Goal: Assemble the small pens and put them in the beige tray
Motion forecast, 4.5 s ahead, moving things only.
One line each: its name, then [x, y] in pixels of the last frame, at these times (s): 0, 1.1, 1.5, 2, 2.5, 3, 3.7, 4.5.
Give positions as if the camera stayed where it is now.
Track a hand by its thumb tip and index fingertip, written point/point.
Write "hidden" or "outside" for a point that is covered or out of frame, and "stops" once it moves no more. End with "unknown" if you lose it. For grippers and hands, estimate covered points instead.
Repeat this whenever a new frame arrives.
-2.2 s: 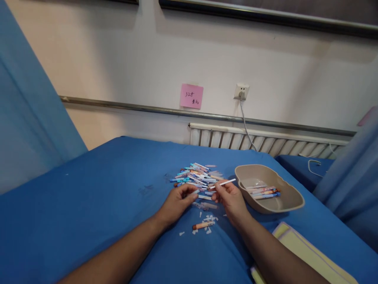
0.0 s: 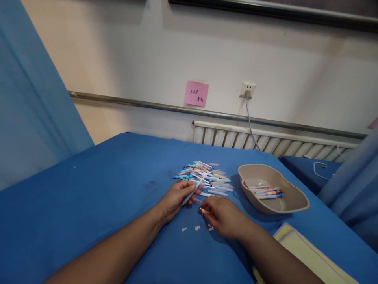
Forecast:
thin white pen refill: [198, 185] [207, 192] [209, 191] [204, 195] hidden hidden hidden hidden
translucent pale blue pen barrel: [188, 198] [195, 197] [197, 197] [197, 198] [201, 198] [203, 200] [203, 201] [201, 202]
orange pen section with brown end: [204, 211] [218, 185] [220, 186] [213, 192] [214, 195] [214, 198] [213, 200] [213, 201]
left hand: [198, 186]/[198, 189] [205, 196]/[203, 194] [205, 197]/[203, 196] [206, 199]/[205, 198] [207, 200]/[206, 198] [208, 203]/[206, 199] stops
right hand: [207, 214]/[201, 212] [222, 181]/[222, 180] [217, 184]/[220, 182] [210, 193]/[213, 190] [207, 199]/[208, 196] [207, 201]/[208, 199] [209, 199]/[209, 202] [208, 203]/[209, 206]

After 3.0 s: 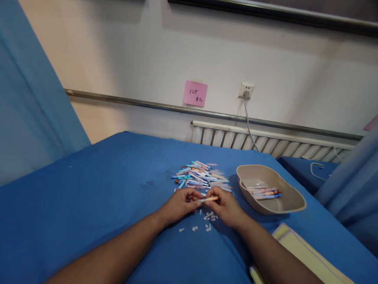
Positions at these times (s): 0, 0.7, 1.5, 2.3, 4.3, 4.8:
orange pen section with brown end: [211, 199] [211, 200] [211, 202] [211, 191] hidden hidden
left hand: [206, 204]/[203, 200] [206, 205]/[204, 201] [206, 205]/[204, 201] [203, 197]/[201, 195] [252, 185]/[251, 179] unknown
right hand: [205, 202]/[206, 200] [206, 200]/[207, 203] [206, 204]/[207, 207] [209, 190]/[210, 191] unknown

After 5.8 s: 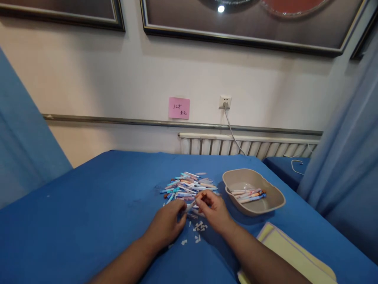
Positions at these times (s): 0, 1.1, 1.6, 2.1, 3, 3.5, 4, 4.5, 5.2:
translucent pale blue pen barrel: [191, 206] [150, 188] [151, 189] [158, 192] [174, 200] [173, 202] stops
orange pen section with brown end: [201, 197] [152, 175] [155, 178] [164, 183] [185, 194] [185, 197] [186, 198] [187, 199] [184, 201]
left hand: [187, 214]/[188, 214] [148, 184]/[156, 188] [150, 185]/[157, 190] unknown
right hand: [197, 200]/[196, 201] [189, 210]/[185, 209] [170, 202]/[173, 200] [168, 200]/[169, 198] [198, 191]/[199, 190] [197, 191]/[197, 194] stops

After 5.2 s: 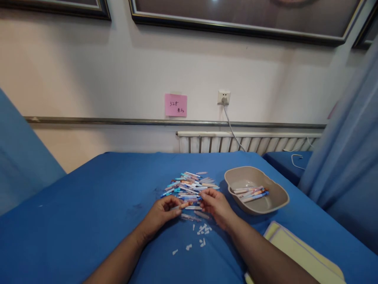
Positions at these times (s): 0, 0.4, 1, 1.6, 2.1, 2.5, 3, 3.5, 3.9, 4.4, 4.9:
translucent pale blue pen barrel: [177, 207] [178, 205] [179, 203] [182, 210] [182, 209] [184, 209] stops
orange pen section with brown end: [187, 204] [186, 198] [186, 196] [190, 200] [188, 197] [189, 198] [193, 202] [189, 198] [194, 204] stops
small blue pen clip: hidden hidden hidden hidden [192, 210] [193, 211] [192, 211] [191, 210] [217, 198] [216, 200] [213, 202]
left hand: [182, 211]/[180, 208] [183, 207]/[180, 206] [185, 206]/[182, 206] [192, 212]/[188, 215] [190, 211]/[188, 213] [191, 212]/[190, 213] [192, 212]/[188, 221] [190, 210]/[187, 219] stops
right hand: [201, 193]/[201, 196] [202, 224]/[204, 222] [202, 224]/[205, 224] [195, 210]/[198, 218] [193, 212]/[194, 212] [191, 212]/[192, 212] [195, 217]/[192, 218] [193, 208]/[194, 212] [207, 194]/[206, 197] [205, 197]/[205, 200] [202, 200]/[202, 203]

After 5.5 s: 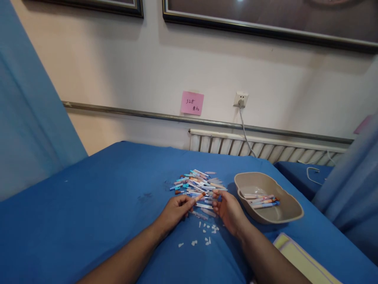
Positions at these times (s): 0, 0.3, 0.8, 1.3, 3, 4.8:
translucent pale blue pen barrel: [193, 202] [193, 201] [192, 202] [192, 203] [201, 194] hidden
orange pen section with brown end: [200, 196] [201, 196] [200, 198] [200, 198] [208, 187] hidden
small blue pen clip: [218, 198] [216, 191] [214, 193] [211, 194] hidden hidden
left hand: [197, 199]/[194, 208] [197, 199]/[194, 207] [196, 200]/[194, 208] [196, 200]/[193, 208] [205, 195]/[204, 195] [215, 182]/[216, 182]
right hand: [218, 189]/[215, 191] [215, 191]/[214, 187] [215, 190]/[214, 189] [215, 193]/[215, 189] [203, 195]/[204, 192] [215, 181]/[212, 180]

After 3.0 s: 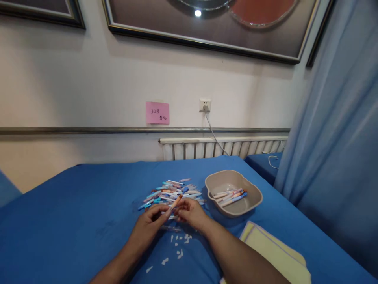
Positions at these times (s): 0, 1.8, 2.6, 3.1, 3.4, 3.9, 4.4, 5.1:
left hand: [173, 212]/[174, 212] [183, 195]/[186, 194] [149, 218]/[152, 216] [154, 222]/[157, 219] [154, 221]/[157, 219] [154, 223]/[158, 222] [154, 223]/[158, 222] [160, 229]/[166, 230]
right hand: [173, 212]/[176, 207] [186, 193]/[184, 193] [188, 217]/[186, 219] [188, 223]/[185, 225] [192, 217]/[191, 216] [190, 223]/[187, 224] stops

